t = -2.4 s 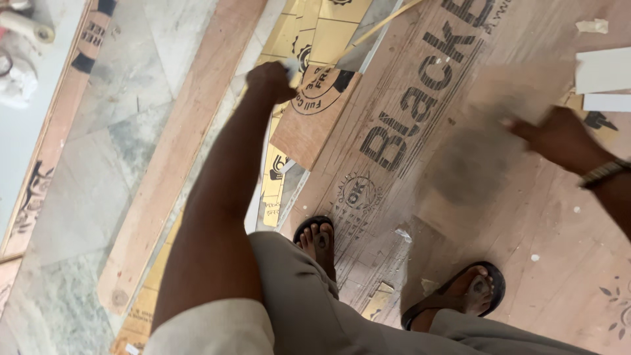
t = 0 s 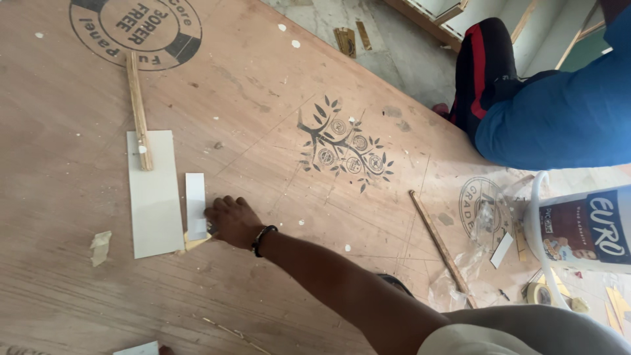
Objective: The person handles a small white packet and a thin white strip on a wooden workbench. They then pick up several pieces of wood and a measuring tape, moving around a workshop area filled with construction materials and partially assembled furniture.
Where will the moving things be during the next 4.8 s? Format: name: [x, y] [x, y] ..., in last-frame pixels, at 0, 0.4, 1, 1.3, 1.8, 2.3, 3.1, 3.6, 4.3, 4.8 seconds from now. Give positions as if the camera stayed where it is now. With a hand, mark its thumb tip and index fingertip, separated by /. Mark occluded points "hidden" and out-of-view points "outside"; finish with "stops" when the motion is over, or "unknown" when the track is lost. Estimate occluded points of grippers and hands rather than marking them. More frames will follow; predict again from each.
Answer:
small white packet with blue logo: hidden hidden outside outside outside outside outside outside [146, 354] outside
short laminate strip, white on one side and gold on the other: [195, 205] [210, 199] [124, 173] [93, 165] [93, 165] [93, 165] [19, 211] [82, 255] [156, 305] outside
short gold laminate scrap with black logo: [197, 240] [227, 218] [164, 227] [154, 263] stops
rectangular white laminate piece with dark brown back: [155, 194] [155, 194] [155, 194] [155, 194] [155, 194] [155, 194] [112, 224] [225, 256] [231, 286] [265, 313]
short wooden stick: [138, 110] [138, 110] [138, 110] [138, 110] [137, 135] [233, 242] [233, 242] [233, 242] [184, 262] [260, 302]
right hand: [213, 242]/[211, 214] [227, 217]/[232, 214] [179, 226]/[182, 229] [179, 203]/[198, 180] [131, 187]/[133, 169] [243, 215]/[246, 211] [119, 228]/[125, 197] [204, 273]/[193, 265] [221, 296]/[219, 267] [278, 346]/[272, 320]

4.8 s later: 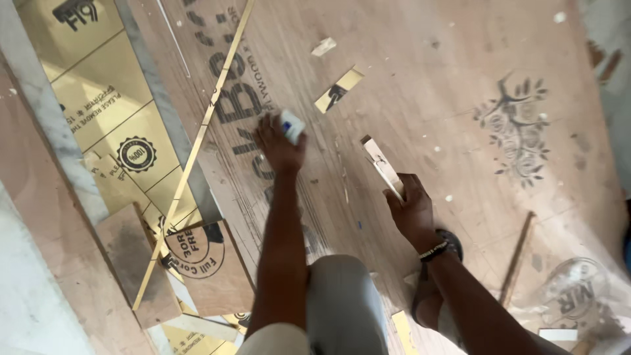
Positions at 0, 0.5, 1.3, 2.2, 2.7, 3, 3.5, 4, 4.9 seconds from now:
small white packet with blue logo: [290, 126] [342, 179] [332, 169] hidden hidden hidden hidden hidden hidden
short laminate strip, white on one side and gold on the other: [365, 132] [392, 232] hidden hidden hidden hidden hidden hidden hidden
short gold laminate scrap with black logo: [338, 90] [338, 90] [338, 90] [338, 90] [347, 105] [341, 162] hidden hidden hidden
rectangular white laminate piece with dark brown back: [386, 174] [384, 212] [392, 221] [189, 183] [214, 208] outside hidden hidden hidden
short wooden stick: [383, 168] [389, 156] [363, 177] [198, 175] [222, 204] [236, 354] hidden hidden hidden
long thin gold strip: [202, 133] [202, 133] [202, 133] [231, 100] [254, 119] [243, 207] [296, 98] outside hidden
left hand: [302, 134]/[279, 123] [364, 179]/[365, 171] [367, 200]/[391, 185] [199, 201]/[184, 198] [226, 204]/[213, 206] outside unknown
right hand: [388, 192]/[397, 175] [374, 206]/[392, 174] [381, 260]/[391, 194] [370, 124]/[359, 100] [358, 108]/[358, 88] [351, 168]/[349, 161] unknown

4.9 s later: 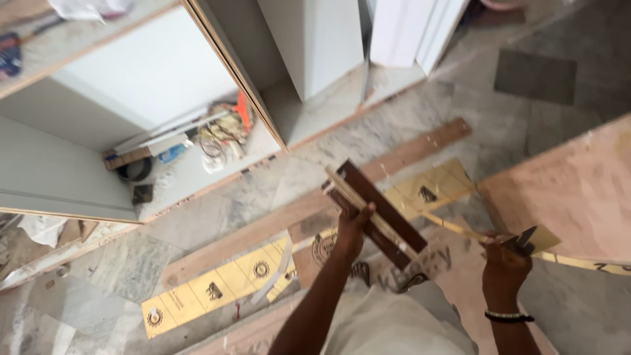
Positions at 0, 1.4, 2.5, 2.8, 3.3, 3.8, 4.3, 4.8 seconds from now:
short gold laminate scrap with black logo: [528, 243] [500, 95] outside outside outside hidden hidden hidden
rectangular white laminate piece with dark brown back: [383, 211] [328, 61] outside outside outside hidden hidden hidden
short wooden stick: [371, 213] [322, 67] outside outside outside hidden hidden hidden
long thin gold strip: [547, 256] [489, 105] outside outside outside hidden hidden hidden
left hand: [370, 209]/[369, 205] [335, 46]/[326, 51] outside outside outside unknown
right hand: [492, 241]/[496, 241] [478, 113]/[476, 112] outside outside outside outside [567, 98]/[566, 99] outside/[630, 174]

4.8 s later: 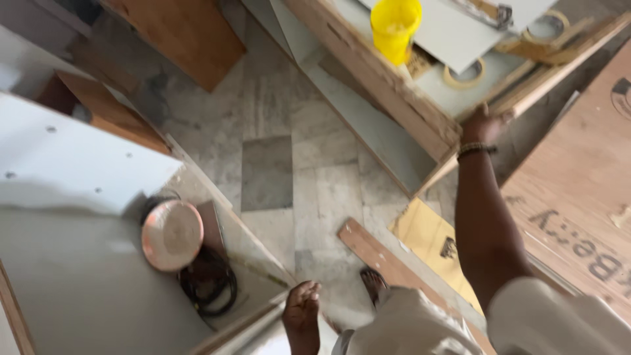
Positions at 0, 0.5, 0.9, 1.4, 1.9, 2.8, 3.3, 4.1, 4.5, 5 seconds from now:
left hand: [316, 294]/[313, 284] [349, 167]/[351, 169] [341, 82]/[346, 94] [362, 77]/[376, 97] [366, 80]/[384, 102] [390, 72]/[402, 95] [399, 70]/[414, 87] [388, 104]/[390, 122] [337, 124]/[330, 130] [291, 126]/[287, 133]
right hand: [491, 104]/[510, 109] [494, 115]/[524, 116] [503, 126]/[529, 132] [496, 118]/[521, 125] [493, 114]/[518, 119] [487, 127]/[507, 138] [532, 119]/[557, 125] [527, 87]/[558, 81] [549, 100]/[561, 94] unknown

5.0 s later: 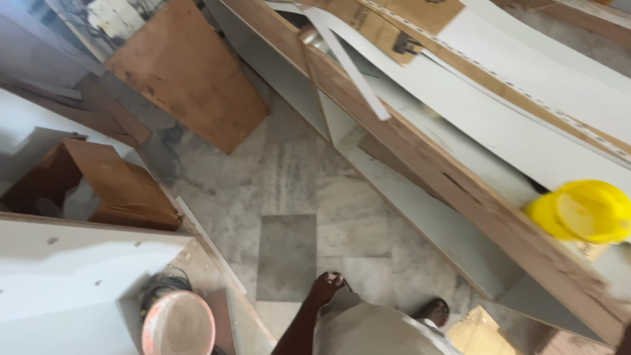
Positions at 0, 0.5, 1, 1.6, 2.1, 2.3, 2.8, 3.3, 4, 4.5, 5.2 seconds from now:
long white edge-band strip with black print: [454, 51] [454, 51] [454, 51] [454, 51] [422, 133] [416, 160] [421, 178] [416, 203] [355, 248] [417, 300] outside
left hand: [346, 272]/[338, 274] [297, 205]/[303, 206] [291, 140]/[295, 145] [343, 12]/[348, 13] [340, 30]/[350, 28] [336, 46]/[346, 41] [335, 78]/[337, 77] [334, 94]/[332, 97] [310, 130]/[310, 131] [340, 207]/[345, 210] [420, 336]/[423, 344]

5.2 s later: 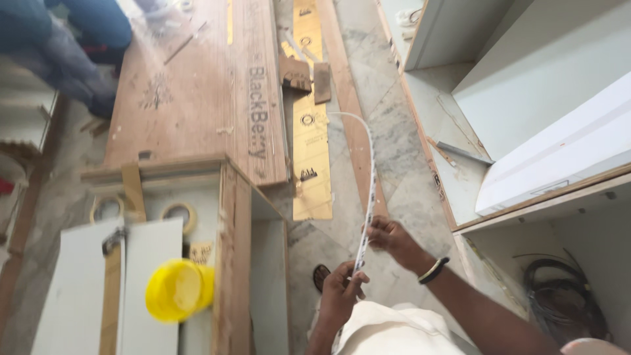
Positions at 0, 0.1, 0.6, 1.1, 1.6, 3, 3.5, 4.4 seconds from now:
long white edge-band strip with black print: [373, 182] [376, 163] [386, 99] [364, 55] [365, 42] [393, 85] hidden hidden
left hand: [362, 276]/[363, 268] [354, 259]/[356, 253] [312, 218]/[314, 221] [329, 188]/[330, 197] [355, 180]/[358, 188] [363, 224]/[365, 228] outside outside
right hand: [369, 231]/[366, 232] [369, 203]/[366, 204] [381, 97]/[377, 100] outside/[379, 1] outside [375, 205]/[377, 210] [358, 343]/[354, 345] outside

